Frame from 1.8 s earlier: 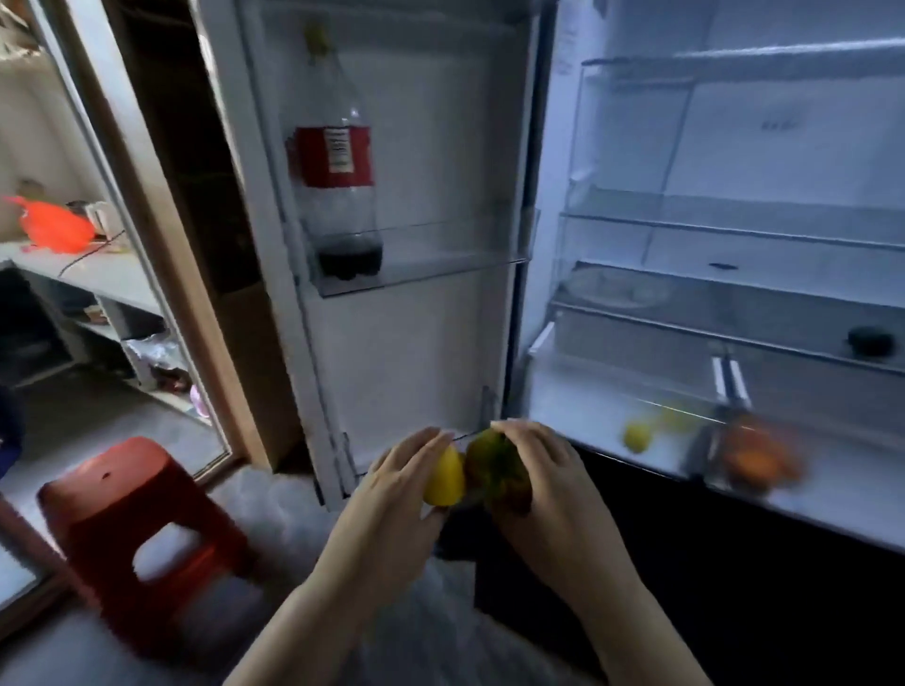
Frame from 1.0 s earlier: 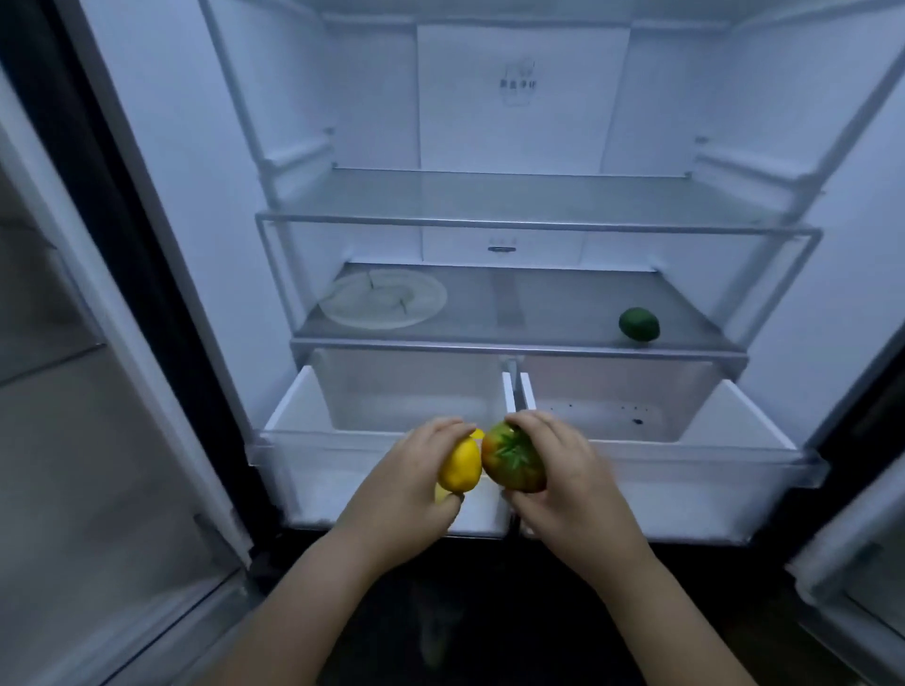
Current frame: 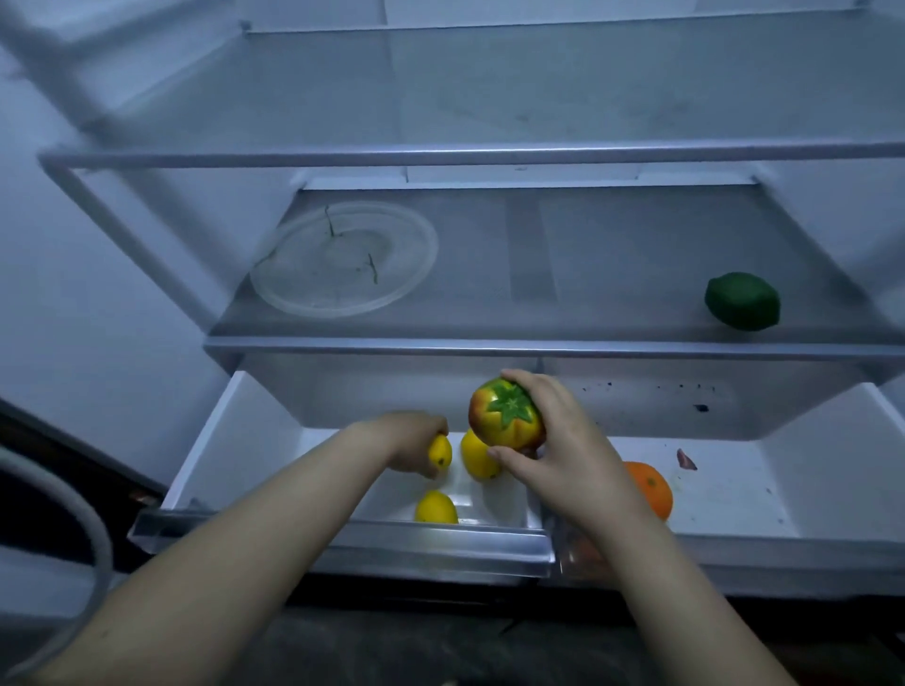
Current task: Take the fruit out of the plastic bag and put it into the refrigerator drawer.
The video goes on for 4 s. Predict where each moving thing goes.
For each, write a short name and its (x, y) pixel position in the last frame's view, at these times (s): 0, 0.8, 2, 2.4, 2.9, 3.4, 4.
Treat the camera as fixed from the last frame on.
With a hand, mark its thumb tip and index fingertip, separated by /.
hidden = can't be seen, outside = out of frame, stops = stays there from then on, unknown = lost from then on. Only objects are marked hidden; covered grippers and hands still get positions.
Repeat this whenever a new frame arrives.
yellow lemon: (437, 453) (431, 470) (453, 489) stops
red-yellow tomato with green stem: (506, 416) (502, 418) (560, 300) (586, 68) (584, 60) stops
left hand: (439, 472)/(444, 431) (426, 490)/(441, 436) (479, 382)/(486, 350) (484, 394)/(491, 360) (486, 396)/(494, 358) (512, 426)/(479, 361) (473, 555)/(446, 508)
right hand: (488, 450)/(498, 374) (486, 449)/(496, 372) (528, 334)/(570, 245) (555, 95)/outside (555, 80)/outside (506, 456)/(526, 379) (521, 480)/(523, 451)

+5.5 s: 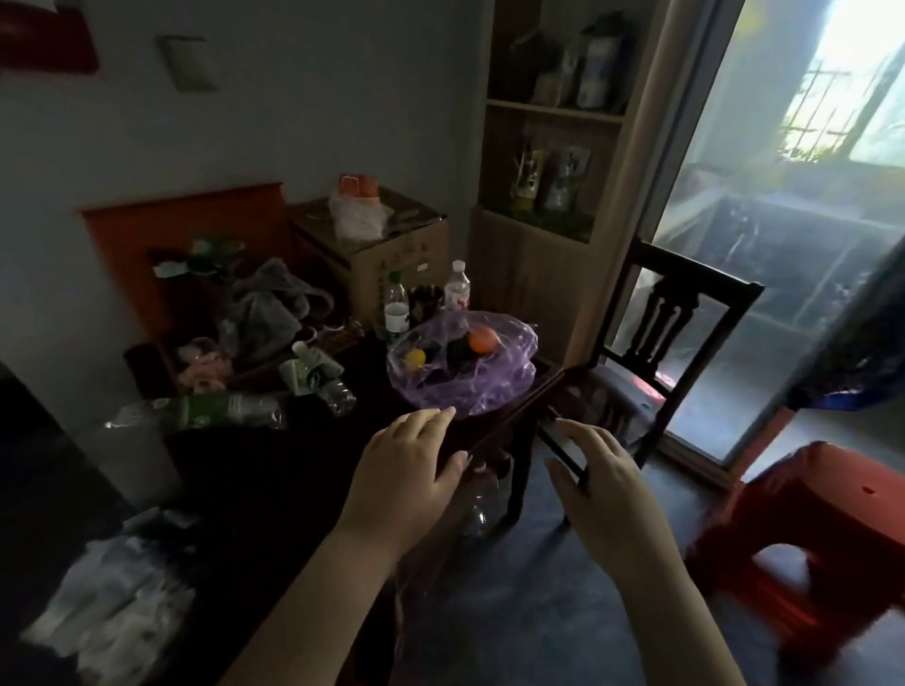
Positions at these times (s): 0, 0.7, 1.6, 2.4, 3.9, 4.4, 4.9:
yellow lemon: (414, 359) (414, 359) hidden (427, 348) (904, 494) hidden hidden
green lime: hidden (481, 309) (449, 330) (459, 343) outside hidden hidden
left hand: (467, 449)/(453, 407) (469, 352)/(452, 333) (426, 351)/(427, 340) (433, 355)/(424, 337) (879, 537)/outside unknown
right hand: (546, 463)/(552, 423) (534, 361)/(531, 339) (451, 350)/(446, 335) (462, 362)/(464, 346) outside unknown

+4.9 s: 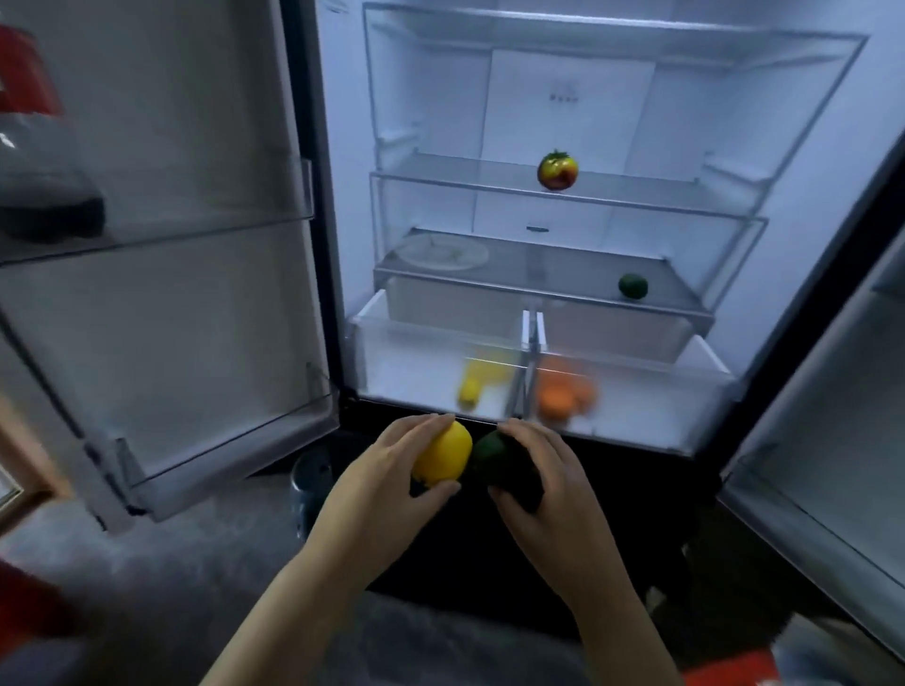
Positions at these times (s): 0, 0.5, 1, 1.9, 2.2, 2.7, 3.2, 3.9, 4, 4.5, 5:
yellow lemon: (443, 451) (522, 336) (520, 283) (473, 341) (469, 352) (462, 352) (466, 357) (469, 348) (469, 348) hidden hidden
green lime: (502, 460) (557, 339) (549, 278) (561, 258) (562, 258) (563, 256) (563, 256) (570, 245) (570, 245) hidden hidden
left hand: (461, 483)/(458, 407) (526, 373)/(532, 329) (523, 314)/(527, 283) (470, 354)/(466, 342) (463, 362)/(463, 352) (459, 364)/(455, 352) (464, 367)/(455, 354) (478, 322)/(468, 313) (478, 297)/(472, 289) (350, 321)/(324, 295) unknown
right hand: (488, 484)/(496, 425) (553, 384)/(555, 342) (549, 319)/(548, 288) (552, 285)/(556, 267) (554, 279)/(556, 272) (554, 280)/(558, 269) (553, 279)/(556, 271) (550, 269)/(556, 250) (537, 265)/(539, 243) (380, 308)/(371, 283) outside

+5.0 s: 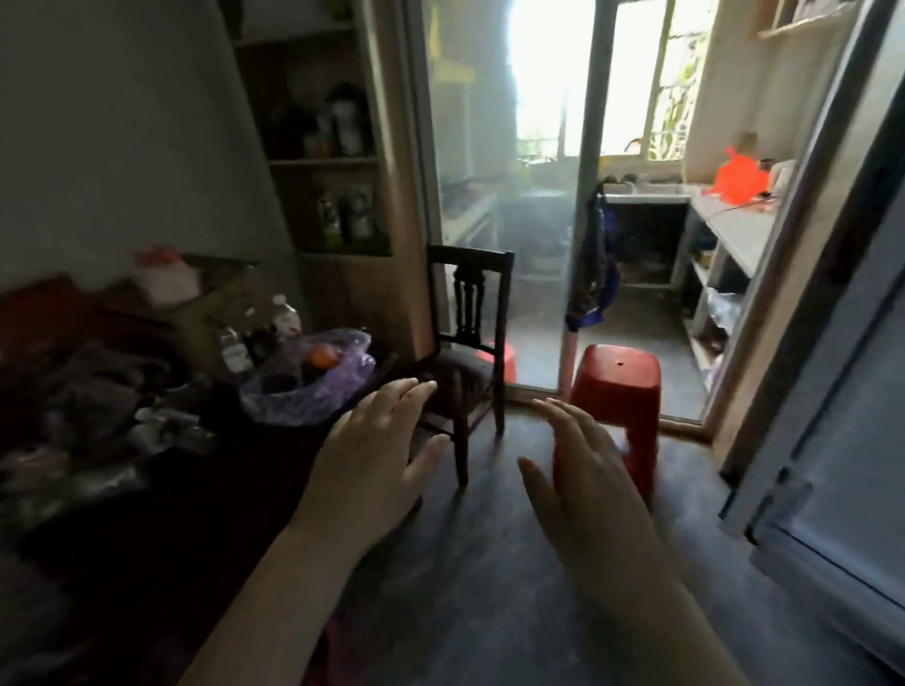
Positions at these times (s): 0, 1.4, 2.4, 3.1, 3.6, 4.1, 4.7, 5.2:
green lime: hidden (258, 339) (275, 366) (288, 371) (279, 362) (262, 338) (268, 334) (338, 315)
orange: (324, 356) (324, 356) (311, 352) (319, 355) (310, 356) (291, 339) (307, 341) (386, 330)
left hand: (445, 436)/(431, 388) (282, 349)/(269, 341) (277, 371)/(273, 362) (292, 378)/(280, 369) (287, 365)/(270, 358) (272, 341)/(250, 330) (279, 341)/(266, 318) (346, 330)/(346, 299)
right hand: (516, 457)/(530, 391) (331, 343)/(322, 329) (306, 355)/(297, 348) (318, 352)/(304, 341) (303, 351)/(301, 339) (288, 335)/(279, 320) (291, 343)/(298, 316) (362, 336)/(375, 298)

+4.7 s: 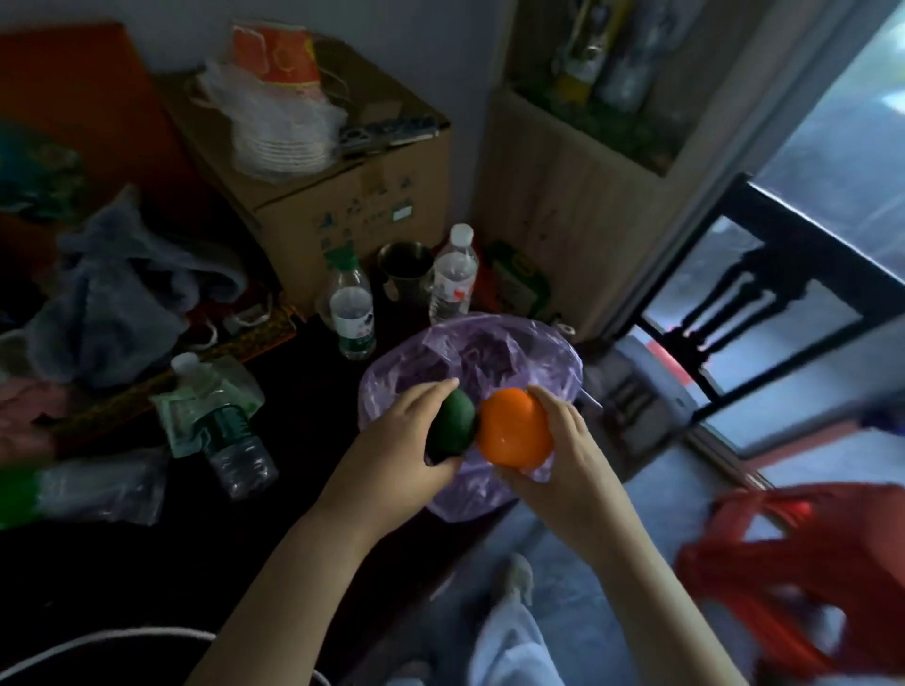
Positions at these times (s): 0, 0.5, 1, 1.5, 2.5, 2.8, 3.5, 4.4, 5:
green lime: (450, 426) outside hidden hidden hidden hidden hidden hidden hidden
orange: (515, 429) outside hidden hidden hidden hidden hidden hidden hidden
left hand: (466, 451)/(460, 369) outside/(791, 643) unknown
right hand: (490, 470)/(526, 385) outside unknown

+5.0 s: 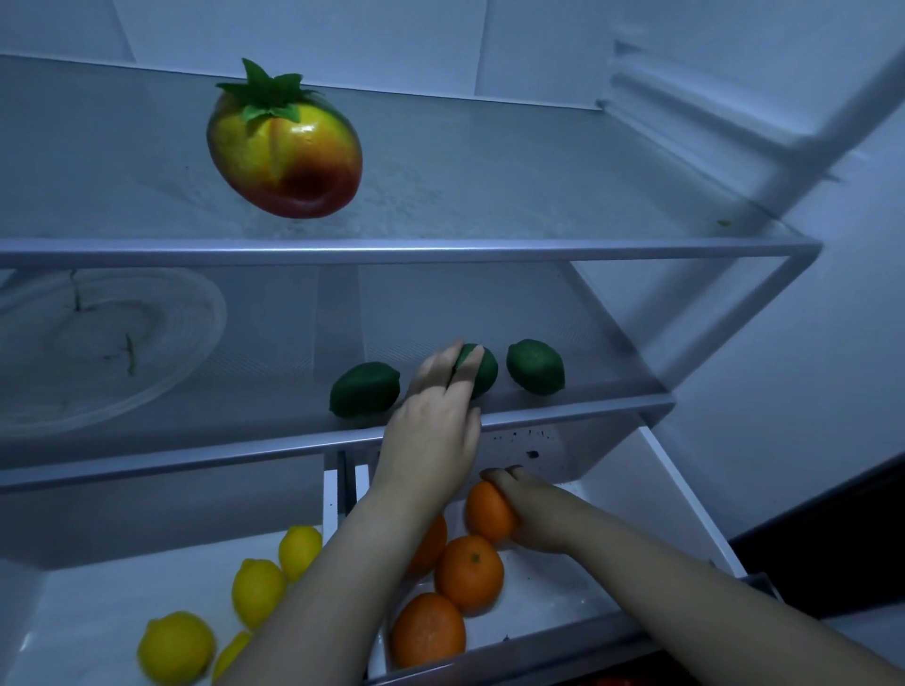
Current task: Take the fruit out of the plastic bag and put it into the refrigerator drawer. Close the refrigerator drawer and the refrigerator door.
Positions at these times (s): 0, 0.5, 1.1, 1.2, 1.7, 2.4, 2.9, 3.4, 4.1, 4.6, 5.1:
orange: (493, 511) (509, 520) (553, 563) (553, 563) (553, 563) (553, 563) (553, 563) (553, 563) (553, 563) hidden hidden
clear-fronted white fridge drawer: (163, 601) (163, 601) (163, 601) (163, 601) (103, 655) (101, 649) (97, 650) (123, 586) (155, 506) (156, 511) (169, 491)
clear-fronted white fridge drawer: (559, 594) (559, 594) (559, 594) (559, 594) (572, 587) (572, 585) (561, 574) (546, 530) (521, 469) (518, 465) (512, 454)
left hand: (473, 405)/(476, 348) (480, 408)/(478, 345) (478, 451)/(471, 368) (457, 522)/(434, 431) outside outside outside/(287, 674) (339, 640)/(292, 562) (338, 539)/(298, 469) (333, 527)/(289, 462) (321, 541)/(297, 459)
right hand: (491, 542)/(479, 463) (500, 508)/(485, 443) (504, 525)/(491, 474) (502, 583)/(492, 521) outside/(501, 634) outside/(497, 654) outside/(486, 626) (456, 617)/(474, 544) (436, 518)/(453, 450) (437, 522)/(452, 447) (460, 549)/(443, 450)

